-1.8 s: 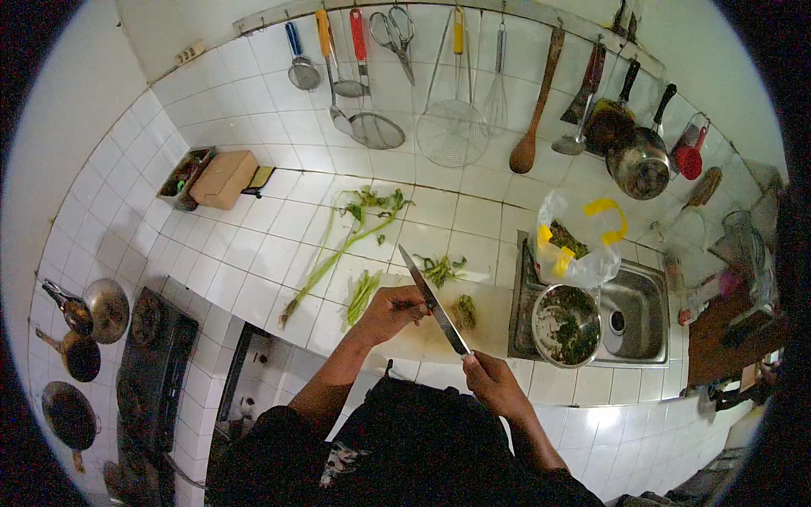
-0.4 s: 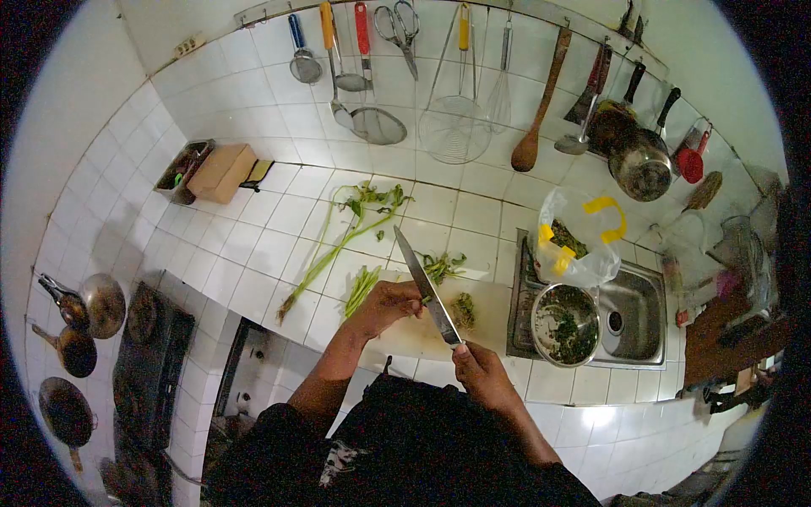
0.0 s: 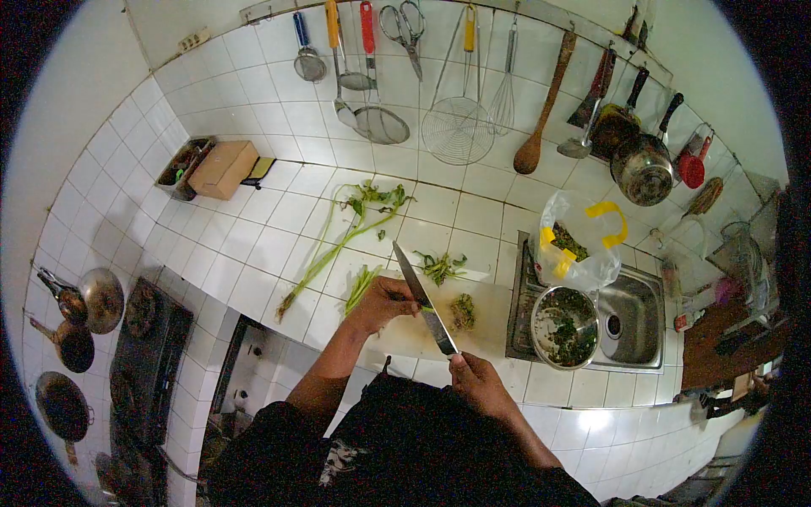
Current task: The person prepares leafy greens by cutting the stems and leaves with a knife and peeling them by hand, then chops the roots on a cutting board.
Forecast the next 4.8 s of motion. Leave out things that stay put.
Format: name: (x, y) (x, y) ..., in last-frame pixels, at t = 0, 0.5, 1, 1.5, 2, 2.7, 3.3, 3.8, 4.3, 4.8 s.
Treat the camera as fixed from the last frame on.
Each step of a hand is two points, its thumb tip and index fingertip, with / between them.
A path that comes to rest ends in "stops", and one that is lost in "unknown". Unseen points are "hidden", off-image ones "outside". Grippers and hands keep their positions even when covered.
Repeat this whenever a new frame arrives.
large kitchen knife: (431, 313) (436, 306) (435, 310) (439, 305) (445, 303) (441, 308) (434, 307) (435, 311) (437, 319) (439, 296)
short green stem piece: (423, 308) (426, 306) (427, 303) (429, 303) (435, 292) (432, 295) (425, 288) stops
left hand: (417, 308)/(414, 306) (421, 312)/(418, 311) (421, 308)/(421, 308) (424, 309)/(423, 305) (430, 306)/(431, 302) (430, 308)/(423, 309) (427, 299)/(419, 300) (423, 295)/(422, 297) (426, 293)/(424, 295) (417, 302)/(414, 296)
right hand: (453, 357)/(448, 371) (460, 350)/(458, 368) (462, 353)/(460, 372) (463, 351)/(461, 369) (471, 345)/(467, 367) (466, 349)/(463, 369) (457, 349)/(453, 369) (456, 348)/(453, 369) (459, 356)/(455, 375) (459, 333)/(456, 356)

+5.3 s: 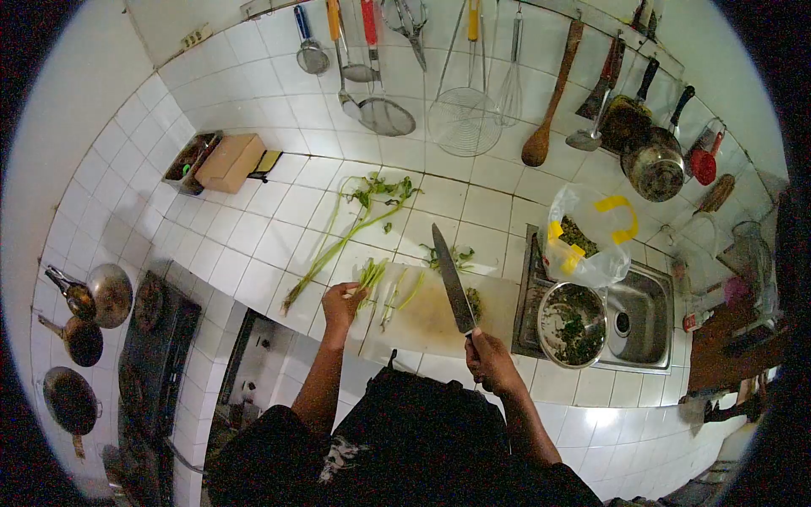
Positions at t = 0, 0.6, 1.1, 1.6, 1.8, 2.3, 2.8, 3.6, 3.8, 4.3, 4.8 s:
large kitchen knife: (456, 294) (460, 302) (473, 309) (462, 311) (462, 309) (450, 294) (423, 284) (413, 275) (414, 277) (409, 276) (414, 289)
thin green stem piece: (411, 290) (411, 290) (411, 290) (406, 296) (410, 293) (396, 267) (396, 256) (387, 254) (388, 256) (381, 257) (389, 261)
left hand: (365, 291)/(356, 287) (398, 294)/(392, 288) (399, 289)/(394, 281) (412, 301)/(413, 298) (411, 294)/(419, 287) (399, 268)/(403, 263) (387, 254)/(404, 258) (382, 251)/(395, 262) (385, 254)/(396, 265) (390, 253)/(385, 263) (392, 266)/(387, 266)
right hand: (476, 327)/(471, 353) (479, 335)/(473, 361) (489, 342)/(479, 366) (478, 342)/(471, 365) (476, 342)/(471, 363) (464, 336)/(460, 356) (444, 329)/(441, 355) (433, 319)/(431, 343) (434, 321)/(434, 344) (432, 321)/(434, 347) (437, 331)/(439, 354)

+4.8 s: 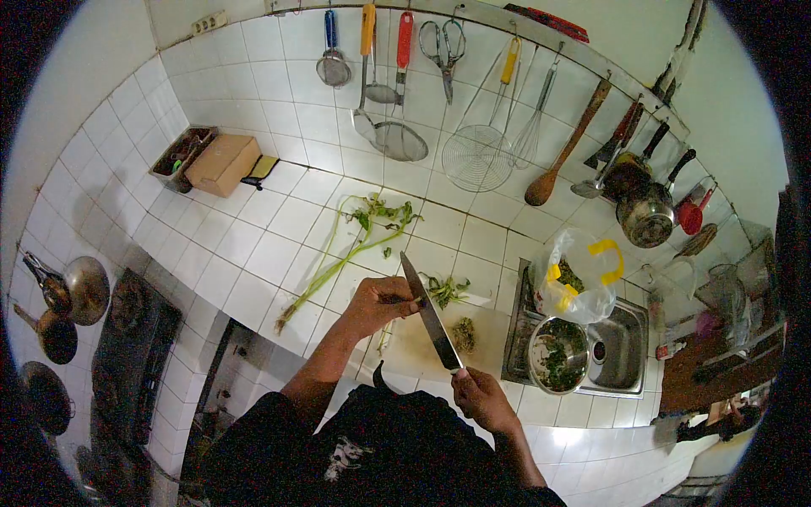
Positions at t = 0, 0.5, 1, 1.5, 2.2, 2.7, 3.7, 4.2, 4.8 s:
large kitchen knife: (436, 328) (443, 329) (441, 333) (437, 328) (432, 336) (451, 335) (455, 330) (448, 327) (445, 319)
thin green stem piece: (414, 302) (421, 302) (419, 304) (415, 308) (414, 318) (431, 310) (441, 301) (432, 298) (420, 306)
left hand: (417, 306)/(410, 305) (420, 304)/(422, 290) (421, 311)/(417, 307) (422, 305)/(421, 302) (415, 316)/(419, 313) (432, 312)/(434, 301) (438, 308)/(439, 304) (429, 306)/(429, 295) (415, 316)/(414, 307)
right hand: (458, 369)/(455, 388) (465, 371)/(460, 389) (462, 373)/(459, 392) (458, 365)/(453, 387) (448, 371)/(443, 389) (470, 368)/(467, 389) (468, 363)/(464, 383) (463, 357)/(459, 379) (465, 348)/(460, 370)

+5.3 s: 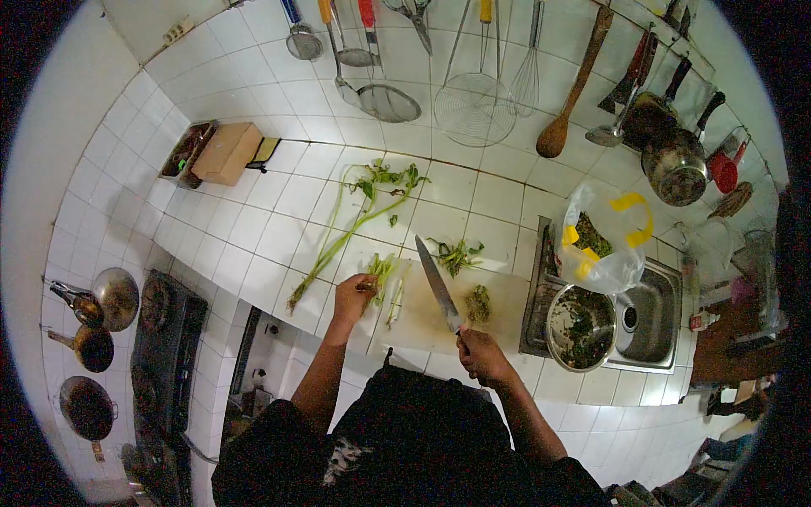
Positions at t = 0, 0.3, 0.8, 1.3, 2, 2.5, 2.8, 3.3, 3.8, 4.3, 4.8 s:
large kitchen knife: (444, 295) (448, 299) (450, 301) (451, 308) (462, 315) (467, 319) (465, 322) (456, 324) (459, 323) (461, 323) (468, 323)
left hand: (378, 289)/(375, 279) (371, 288)/(369, 279) (370, 287)/(367, 278) (366, 286)/(364, 279) (367, 280)/(364, 274) (377, 281)/(368, 270) (363, 299)/(348, 294) (361, 306)/(355, 303) (358, 308)/(354, 303) (363, 284)/(359, 280) (372, 293)/(366, 289)
right hand: (465, 323)/(464, 348) (466, 333)/(466, 351) (468, 333)/(467, 354) (470, 338)/(470, 360) (479, 344)/(481, 364) (487, 349)/(488, 369) (484, 349)/(485, 370) (477, 350)/(480, 371) (479, 350)/(481, 370) (481, 350)/(485, 370) (487, 349)/(489, 369)

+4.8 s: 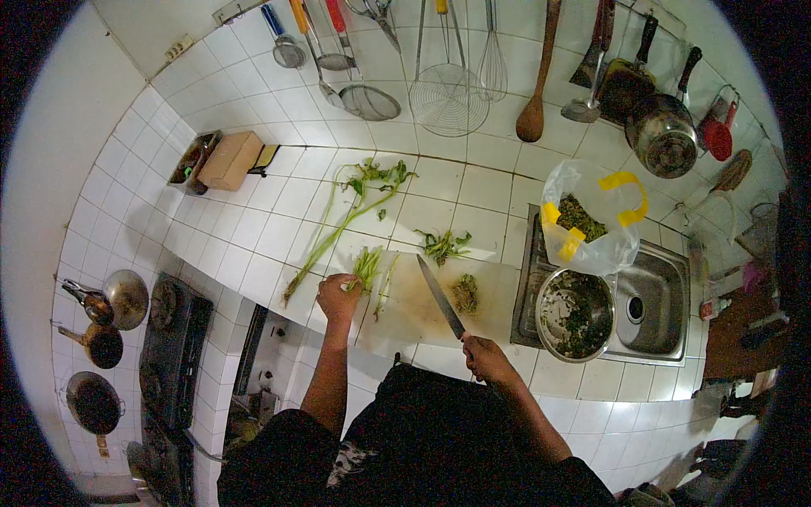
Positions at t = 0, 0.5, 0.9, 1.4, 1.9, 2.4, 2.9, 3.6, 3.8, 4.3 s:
pale stem with root end: (383, 294) (384, 296) (390, 291) (419, 285) (417, 287) (422, 289) stops
left hand: (358, 283)/(352, 279) (384, 293)/(378, 289) (389, 287)/(387, 285) (414, 289)/(409, 281) (414, 290)/(413, 281) (419, 289)/(420, 282) stops
right hand: (465, 334)/(470, 356) (461, 334)/(469, 356) (468, 333)/(471, 355) (458, 332)/(465, 343) (452, 334)/(459, 345) (459, 335)/(467, 342) (459, 335)/(465, 347) (449, 329)/(458, 341) (452, 337)/(461, 349) (457, 345)/(464, 359)

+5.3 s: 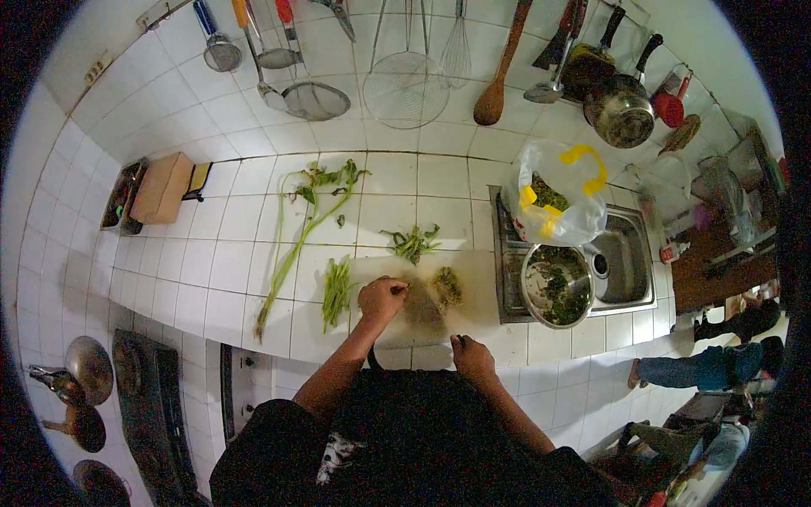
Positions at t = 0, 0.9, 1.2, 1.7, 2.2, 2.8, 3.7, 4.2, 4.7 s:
large kitchen knife: (442, 312) (427, 309) (441, 314) (436, 318) (425, 305) (425, 306) (433, 316) (431, 309) (431, 306)
right hand: (454, 338)/(461, 346) (442, 330)/(450, 340) (453, 338)/(460, 347) (452, 339)/(459, 350) (438, 325)/(443, 334) (443, 329)/(449, 336) (448, 337)/(455, 346) (446, 333)/(454, 342) (449, 324)/(458, 332)

